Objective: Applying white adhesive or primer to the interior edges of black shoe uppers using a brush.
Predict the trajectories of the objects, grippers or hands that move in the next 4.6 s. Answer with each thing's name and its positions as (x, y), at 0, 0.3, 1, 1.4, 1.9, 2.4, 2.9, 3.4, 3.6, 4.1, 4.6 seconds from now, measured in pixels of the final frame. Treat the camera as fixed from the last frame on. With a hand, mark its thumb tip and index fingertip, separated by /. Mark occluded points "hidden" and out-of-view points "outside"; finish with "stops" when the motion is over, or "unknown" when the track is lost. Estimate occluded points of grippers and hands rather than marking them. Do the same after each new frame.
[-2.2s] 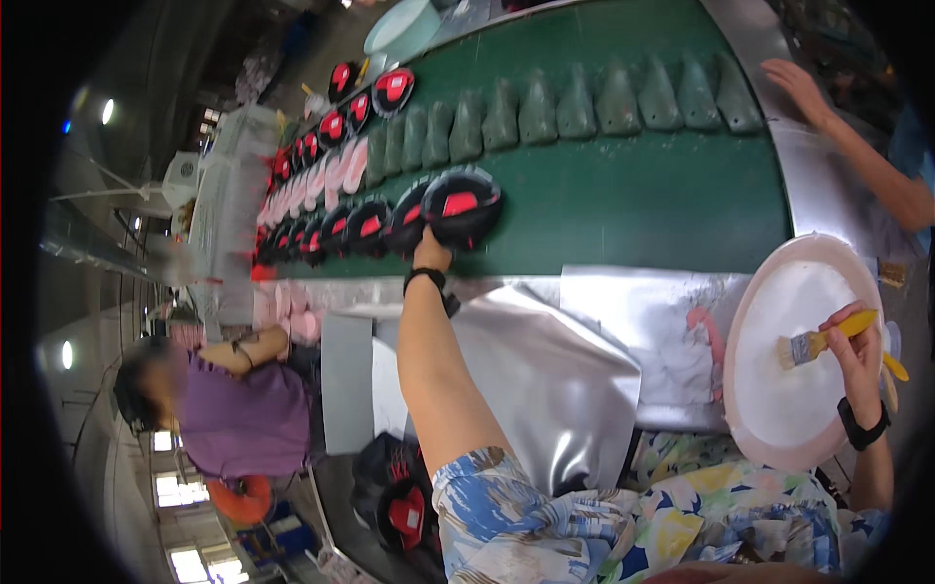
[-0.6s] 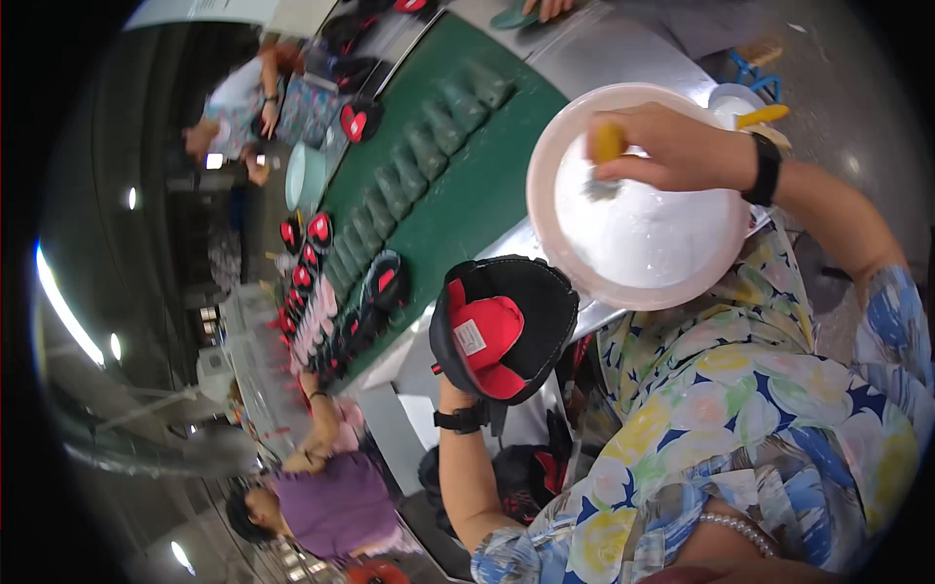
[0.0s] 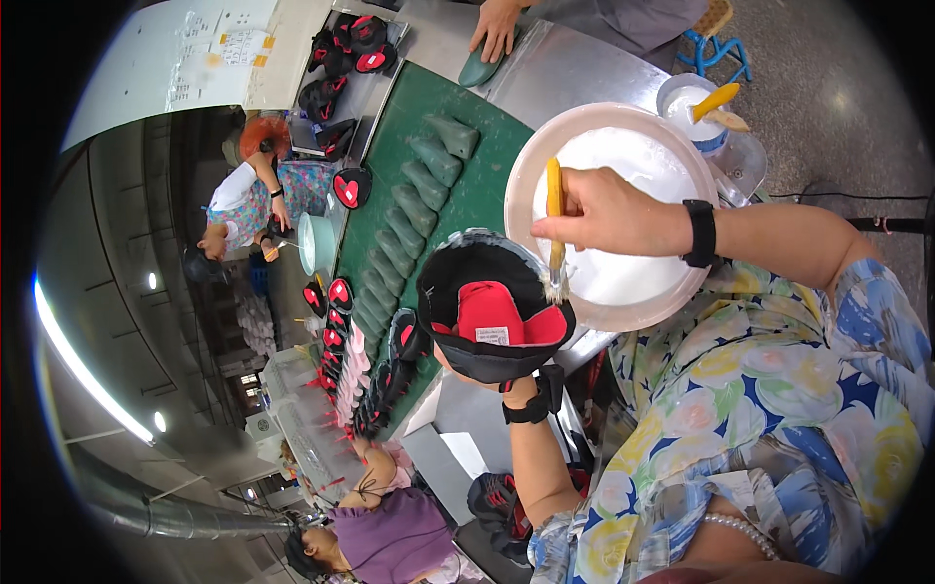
yellow-handled glue brush: (555, 231) (566, 242) (540, 272) (537, 254) (561, 270) (553, 287) (611, 199) (614, 208) (607, 227) (591, 225) (585, 210)
black shoe upper with red lining: (494, 310) (486, 298) (556, 343) (558, 354) (516, 358) (454, 344) (394, 351) (403, 344) stops
black shoe upper with red lining: hidden hidden hidden hidden hidden hidden hidden (505, 494) (508, 440) (518, 388) (464, 422)
black shoe upper with red lining: hidden hidden hidden hidden hidden hidden hidden hidden (475, 424) (490, 351) (477, 359)
left hand: (493, 322)/(444, 319) (478, 318)/(427, 314) (554, 325)/(529, 296) (538, 339)/(505, 310) (520, 349)/(478, 327) (476, 327)/(428, 324) (426, 343)/(408, 345) (515, 476)/(502, 483) (518, 429)/(499, 419) (547, 402)/(525, 377) (441, 432)/(433, 410)
right hand: (543, 230)/(560, 215) (551, 250)/(566, 237) (544, 297)/(540, 275) (544, 273)/(543, 255) (569, 289)/(563, 270) (561, 299)/(554, 285) (612, 178)/(607, 172) (605, 187)/(601, 184) (599, 209)/(597, 205) (595, 235)/(598, 223) (587, 227)/(588, 207)

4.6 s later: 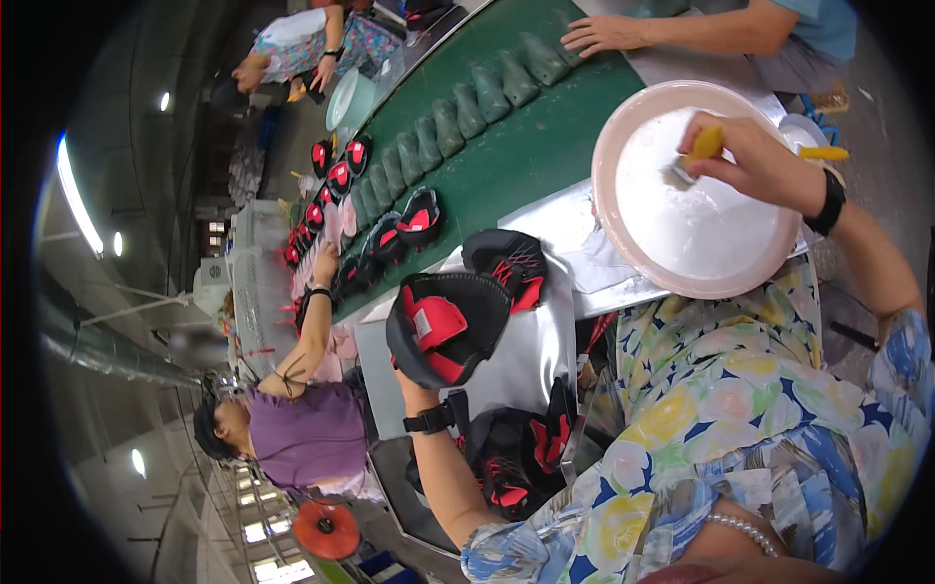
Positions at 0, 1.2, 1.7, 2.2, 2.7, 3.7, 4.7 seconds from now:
yellow-handled glue brush: (695, 158) (675, 153) (694, 199) (660, 186) (668, 183) (677, 232) (684, 116)
black shoe upper with red lining: (447, 327) (540, 202) (583, 279) (587, 256) (607, 282) (541, 233) (497, 222)
left hand: (419, 328)/(418, 302) (531, 229)/(475, 206) (538, 225)/(560, 208) (589, 233)/(593, 213) (586, 230)/(579, 205) (528, 246)/(510, 210) (494, 234)/(464, 202)
right hand: (691, 172)/(698, 158) (668, 156)/(679, 149) (683, 231)/(684, 206) (659, 203)/(661, 185) (668, 201)/(671, 177) (675, 256)/(674, 237) (685, 130)/(682, 113)

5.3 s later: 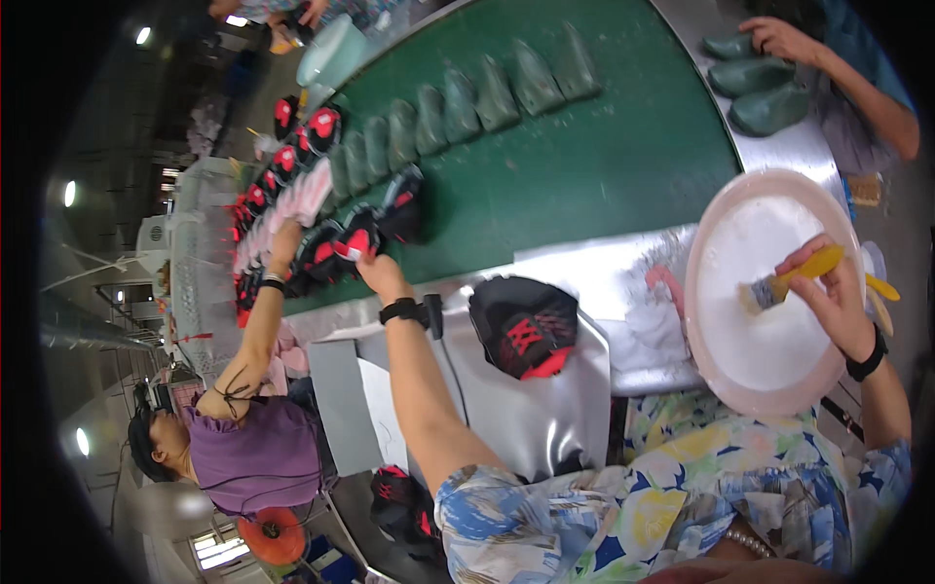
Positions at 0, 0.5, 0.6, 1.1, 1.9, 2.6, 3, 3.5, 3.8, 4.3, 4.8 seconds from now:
yellow-handled glue brush: (790, 277) (735, 337) (774, 318) (833, 247) (835, 312) (782, 322) (823, 291) (814, 305) (788, 367) (818, 316) (803, 306)
black shoe upper with red lining: (524, 326) (532, 307) (535, 321) (719, 295) (729, 341) (775, 375) (772, 406) (789, 406) (723, 317) (432, 215) (435, 213)
left hand: (389, 249)/(379, 233) (514, 321)/(520, 297) (484, 309)/(486, 280) (633, 264)/(629, 223) (635, 277)/(639, 246) (678, 317)/(700, 313) (644, 326)/(660, 304) (656, 317)/(659, 279) (574, 269)/(569, 231) (423, 232)/(395, 223) (453, 461)/(438, 461)
right hand: (797, 281)/(798, 263) (736, 351)/(740, 333) (768, 328)/(773, 311) (822, 266)/(828, 252) (826, 329)/(836, 310) (777, 344)/(783, 321) (811, 318)/(814, 298) (804, 328)/(816, 307) (789, 375)/(795, 359) (824, 311)/(827, 298) (808, 301)/(806, 287)

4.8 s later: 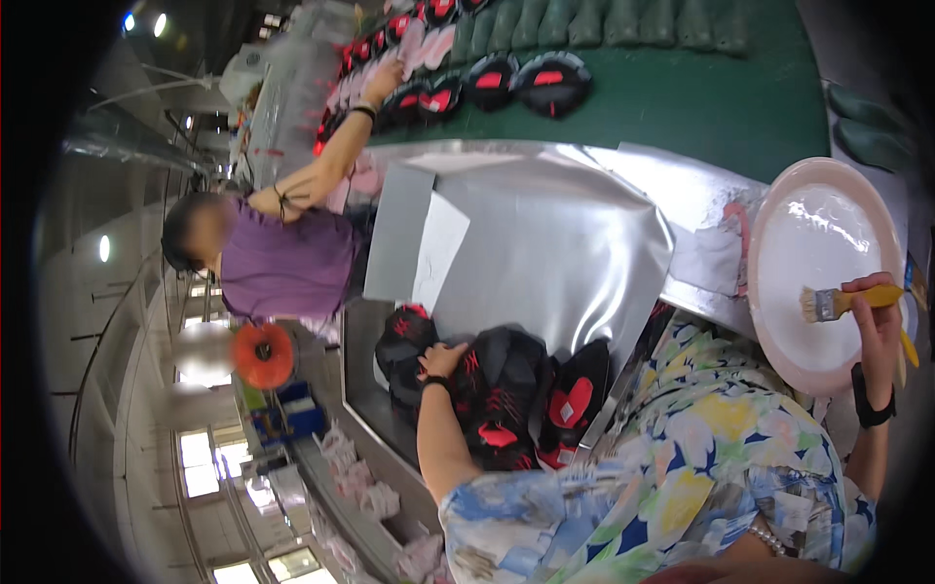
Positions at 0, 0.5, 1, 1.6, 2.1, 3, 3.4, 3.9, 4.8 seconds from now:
yellow-handled glue brush: (850, 301) (836, 327) (849, 297) (854, 275) (874, 255) (861, 304) (845, 287) (876, 275) (860, 303)
black shoe upper with red lining: (494, 377) (487, 303) (623, 237) (651, 191) (713, 185) (725, 272) (719, 263) (690, 262) (541, 88)
left hand: (470, 345)/(453, 342) (465, 262)/(463, 253) (575, 246)/(595, 219) (620, 176)/(622, 150) (676, 206)/(701, 179) (733, 237)/(744, 262) (716, 215)/(733, 228) (684, 207)/(686, 195) (439, 121)/(436, 111)
right hand: (855, 297)/(856, 285) (838, 328)/(843, 319) (846, 297)/(847, 289) (842, 285)/(852, 278) (869, 254)/(871, 262) (853, 318)/(863, 296) (838, 294)/(841, 283) (863, 297)/(871, 286) (876, 308)/(877, 297)

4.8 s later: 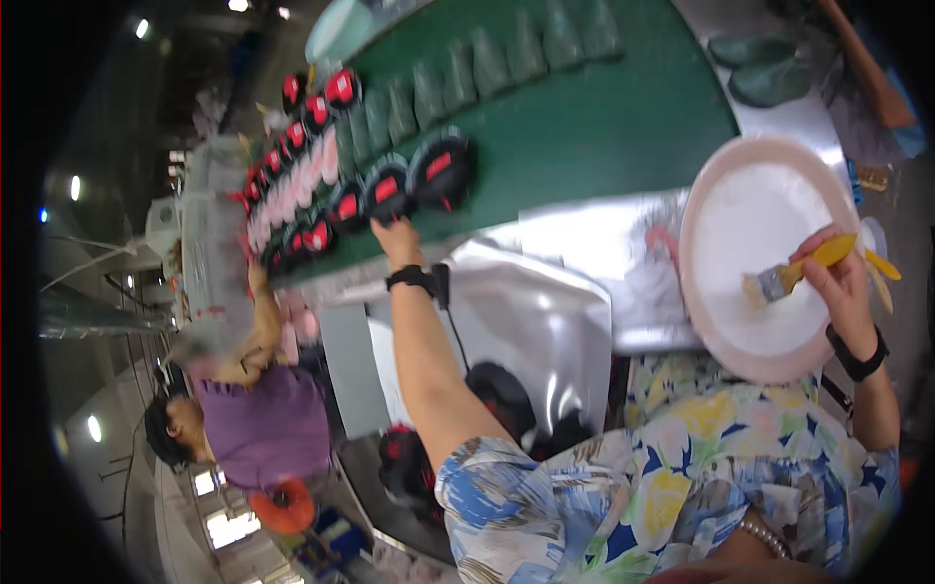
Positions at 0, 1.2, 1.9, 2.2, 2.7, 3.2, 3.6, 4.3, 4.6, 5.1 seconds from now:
yellow-handled glue brush: (798, 269) (729, 277) (791, 223) (797, 230) (806, 252) (770, 345) (767, 280) (799, 282) (796, 292) (819, 303)
black shoe upper with red lining: (500, 397) (578, 280) (669, 260) (672, 226) (678, 246) (745, 354) (714, 315) (684, 312) (651, 255) (503, 185)
left hand: (371, 229)/(367, 217) (545, 290)/(567, 265) (571, 191)/(581, 169) (586, 196)/(590, 171) (587, 202)/(592, 184) (689, 313)/(700, 296) (660, 289)/(677, 287) (627, 281)/(636, 256) (587, 232)/(598, 206) (487, 194)/(478, 177)
right hand: (816, 266)/(814, 255) (727, 288)/(731, 271) (785, 238)/(788, 223) (797, 231)/(794, 232) (804, 260)/(805, 247) (762, 348)/(767, 342) (760, 301)/(762, 284) (786, 298)/(794, 280) (787, 305)/(796, 291) (827, 301)/(829, 293)

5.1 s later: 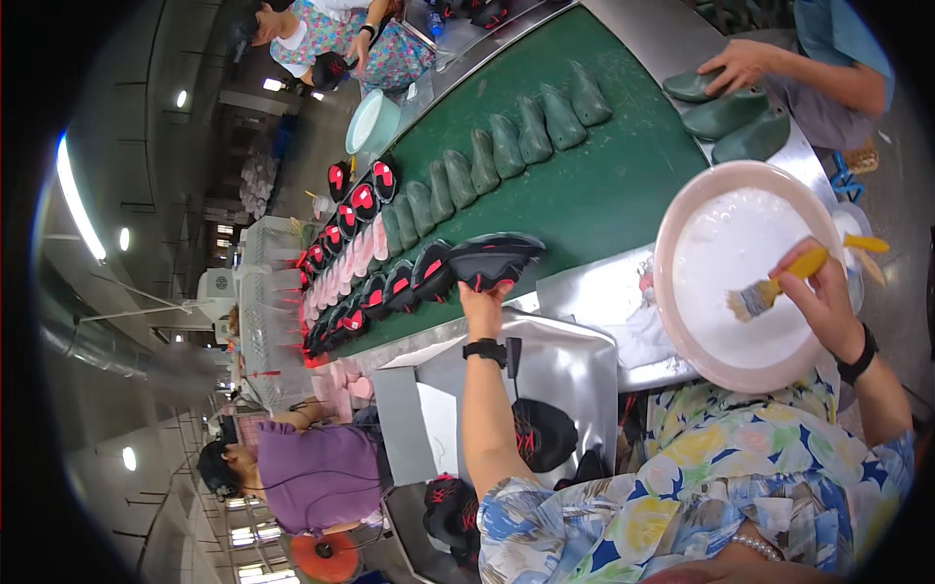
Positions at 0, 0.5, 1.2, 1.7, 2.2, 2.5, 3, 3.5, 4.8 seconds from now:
yellow-handled glue brush: (777, 283) (749, 255) (694, 314) (720, 224) (737, 218) (734, 237) (750, 257) (711, 289) (732, 235)
black shoe upper with red lining: (541, 434) (541, 434) (547, 357) (562, 332) (631, 276) (661, 258) (660, 295) (662, 317) (557, 273)
left hand: (486, 271)/(477, 257) (482, 390)/(473, 360) (543, 370)/(545, 346) (499, 316)/(507, 290) (565, 268)/(558, 239) (603, 256)/(588, 227) (594, 264)/(597, 249) (635, 299)/(662, 305) (517, 288)/(506, 269)
right hand: (783, 278)/(785, 270) (756, 245)/(753, 236) (693, 325)/(697, 309) (715, 241)/(719, 222) (727, 233)/(740, 216) (728, 239)/(732, 239) (743, 270)/(745, 255) (709, 301)/(711, 281) (728, 246)/(734, 235)

